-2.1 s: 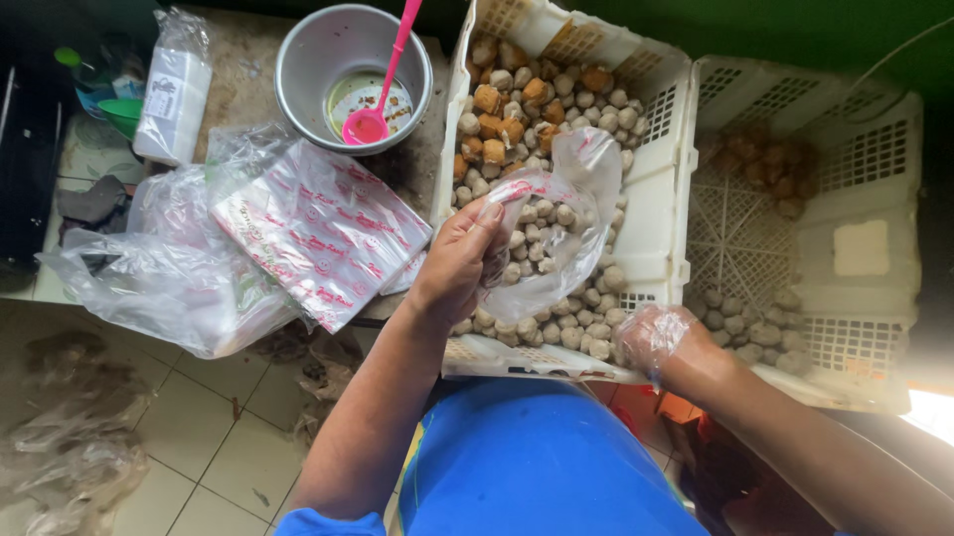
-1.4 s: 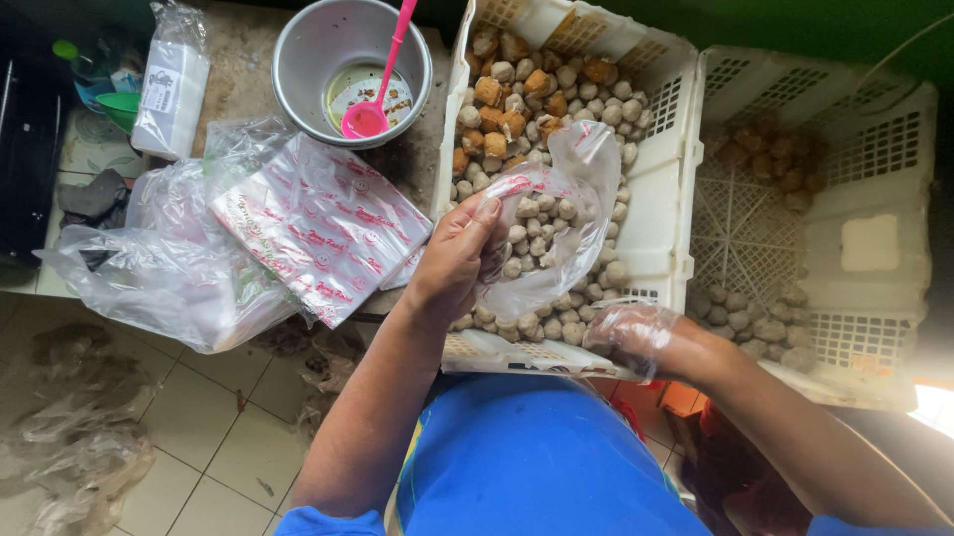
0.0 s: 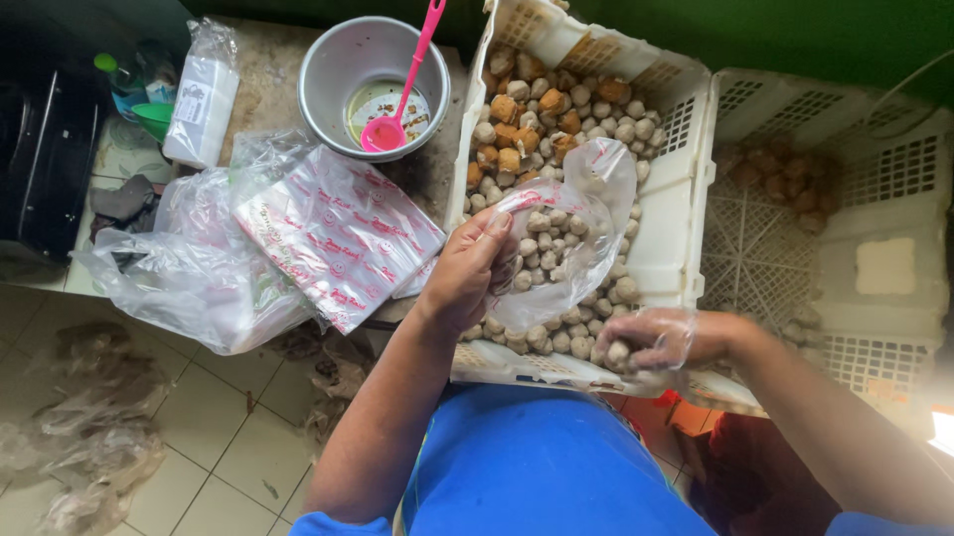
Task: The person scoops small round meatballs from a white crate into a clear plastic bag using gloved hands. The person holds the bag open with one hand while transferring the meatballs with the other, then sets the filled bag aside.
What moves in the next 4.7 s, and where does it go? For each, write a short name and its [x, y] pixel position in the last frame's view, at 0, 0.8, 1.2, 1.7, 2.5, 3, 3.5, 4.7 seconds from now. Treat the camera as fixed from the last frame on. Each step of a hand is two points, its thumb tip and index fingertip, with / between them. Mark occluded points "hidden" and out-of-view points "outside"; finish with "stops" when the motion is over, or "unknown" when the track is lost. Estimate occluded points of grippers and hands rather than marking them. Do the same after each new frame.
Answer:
left hand: [506, 219]/[525, 218] [501, 228]/[506, 248] [501, 229]/[521, 230] [505, 223]/[517, 236] [505, 226]/[528, 223] [510, 224]/[535, 220] [499, 223]/[519, 223] [503, 217]/[511, 235]
right hand: [628, 379]/[601, 364] [610, 359]/[603, 347] [595, 368]/[598, 357] [614, 340]/[618, 339] [588, 298]/[580, 263] [597, 341]/[594, 329] [678, 186]/[678, 183] [602, 305]/[603, 306]

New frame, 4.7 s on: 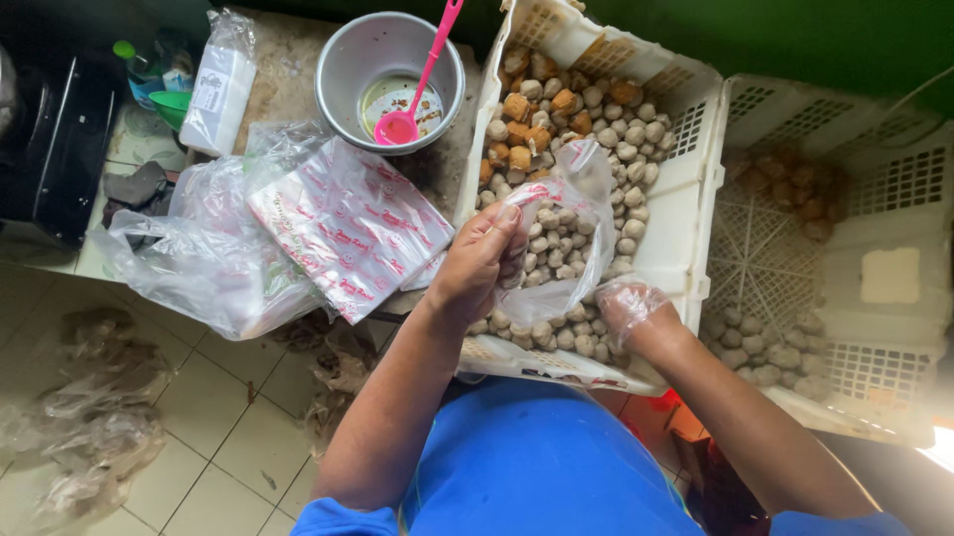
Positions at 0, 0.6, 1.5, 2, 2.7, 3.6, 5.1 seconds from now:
left hand: [513, 210]/[520, 229] [520, 212]/[538, 216] [513, 222]/[528, 233] [513, 229]/[532, 233] [525, 214]/[547, 212] [526, 213]/[541, 224] [523, 216]/[539, 229]
right hand: [608, 308]/[609, 308] [603, 311]/[589, 310] [542, 339]/[522, 324] [613, 371]/[587, 361] [583, 336]/[570, 338] [603, 360]/[588, 337] [594, 342]/[582, 341]

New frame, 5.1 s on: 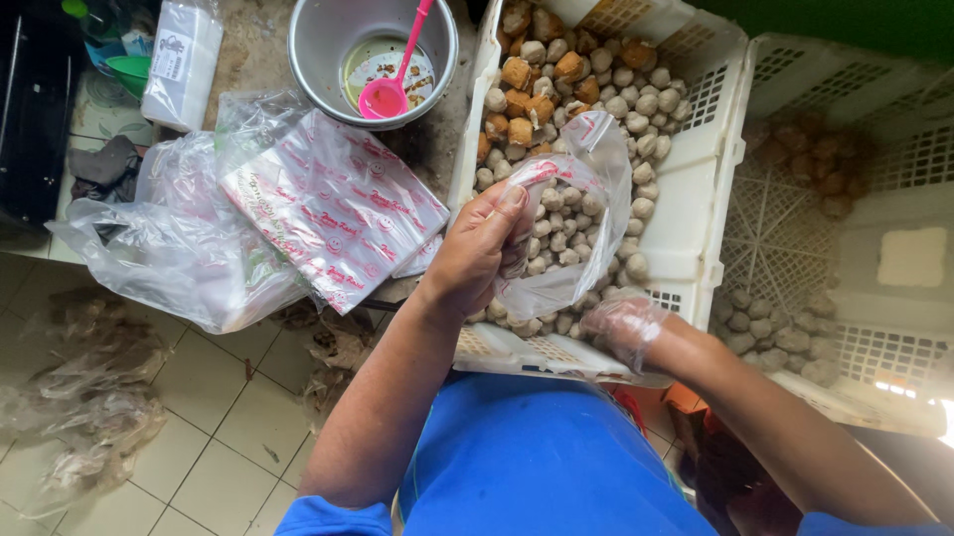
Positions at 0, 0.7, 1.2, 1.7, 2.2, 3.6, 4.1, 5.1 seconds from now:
small round grey meatball: hidden [601, 325] [576, 229] hidden hidden hidden hidden hidden
left hand: [517, 193]/[534, 207] [517, 194]/[541, 192] [521, 183]/[527, 211] [520, 190]/[535, 209] [524, 186]/[549, 183] [509, 185]/[521, 207] [510, 179]/[536, 184] [516, 190]/[519, 221]
right hand: [589, 323]/[576, 321] [581, 331]/[573, 329] [588, 231]/[572, 201] [595, 316]/[582, 304] [606, 266]/[598, 236] [596, 325]/[595, 321] [604, 285]/[577, 253] [593, 258]/[587, 228]

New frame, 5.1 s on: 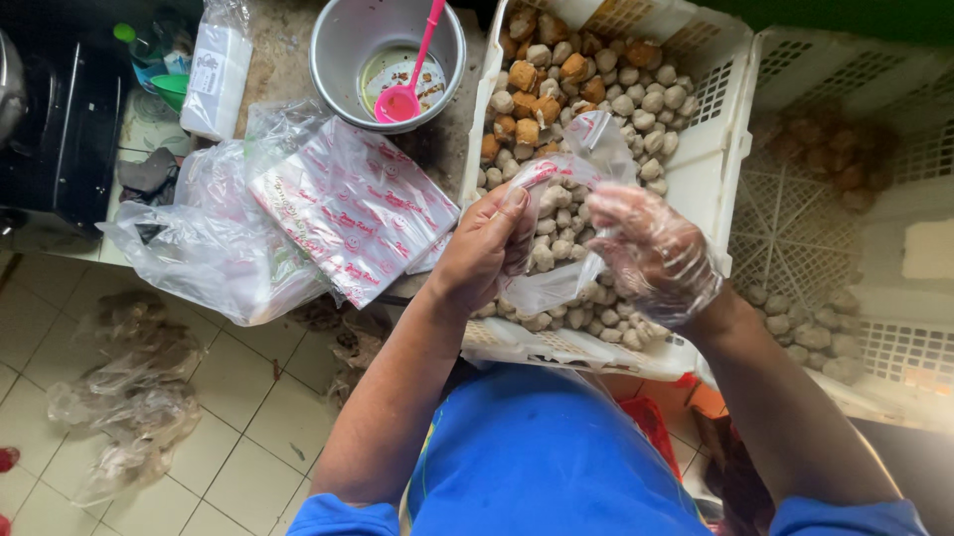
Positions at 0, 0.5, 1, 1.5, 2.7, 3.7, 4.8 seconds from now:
left hand: [521, 190]/[525, 219] [517, 191]/[525, 214] [519, 186]/[527, 211] [523, 187]/[545, 193] [523, 169]/[539, 182] [515, 178]/[518, 207] [524, 181]/[531, 206]
right hand: [599, 254]/[594, 226] [571, 329]/[572, 323] [607, 254]/[592, 233] [557, 316]/[538, 301] [583, 288]/[562, 271] [564, 315]/[564, 300] [592, 338]/[588, 326]

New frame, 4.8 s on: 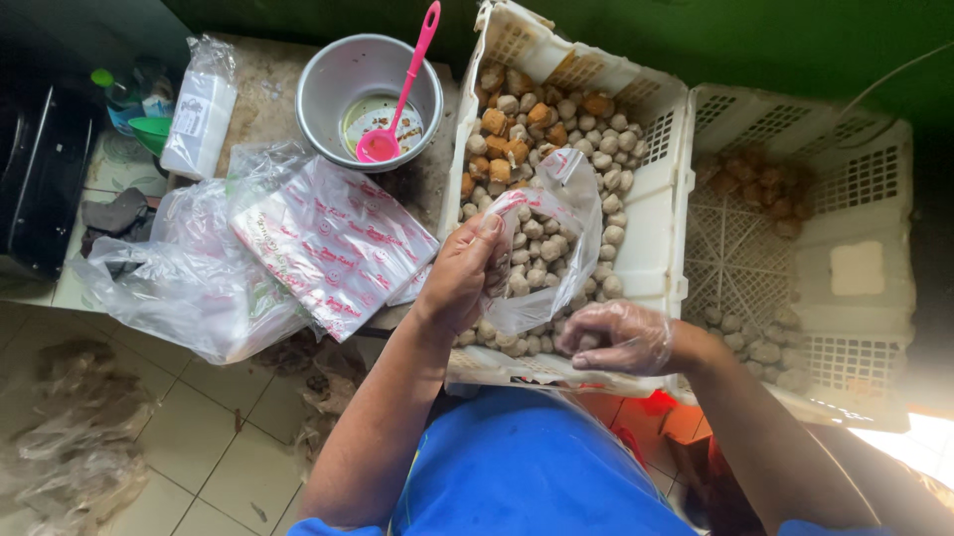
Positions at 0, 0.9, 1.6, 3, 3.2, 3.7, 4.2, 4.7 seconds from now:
clear plastic bag with red print: [544, 246] [540, 241] [539, 242] [537, 242] [533, 234] [538, 241] [536, 236] [538, 209]
left hand: [498, 215]/[505, 237] [484, 216]/[491, 238] [494, 216]/[496, 240] [493, 214]/[497, 238] [491, 214]/[499, 229] [486, 206]/[495, 230] [489, 203]/[496, 228] [489, 133]/[511, 136]
right hand: [566, 360]/[562, 349] [587, 360]/[563, 346] [577, 338]/[566, 329] [569, 341]/[557, 327] [554, 293]/[543, 258] [542, 341]/[532, 329] [555, 311]/[552, 303] [532, 329]/[532, 328]

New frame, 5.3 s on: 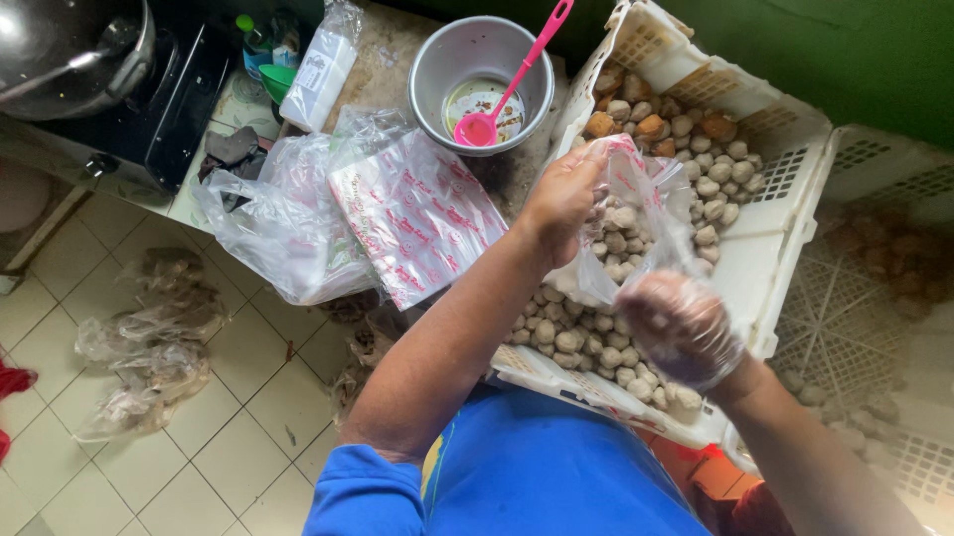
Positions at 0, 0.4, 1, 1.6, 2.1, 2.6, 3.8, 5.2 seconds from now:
clear plastic bag with red print: [629, 219] [625, 232] [620, 233] [621, 237] [628, 233] [623, 238] stops
left hand: [605, 147]/[633, 144] [593, 161]/[617, 162] [593, 182]/[624, 169] [595, 173]/[603, 185] [596, 178]/[590, 199] [596, 178]/[597, 197] [598, 179]/[583, 211] [597, 181]/[585, 209]
right hand: [608, 291]/[606, 295] [578, 332]/[576, 325] [629, 274]/[628, 267] [583, 373]/[568, 356] [523, 344]/[512, 340] [576, 366]/[559, 359] [617, 318]/[604, 294] [538, 354]/[527, 344]

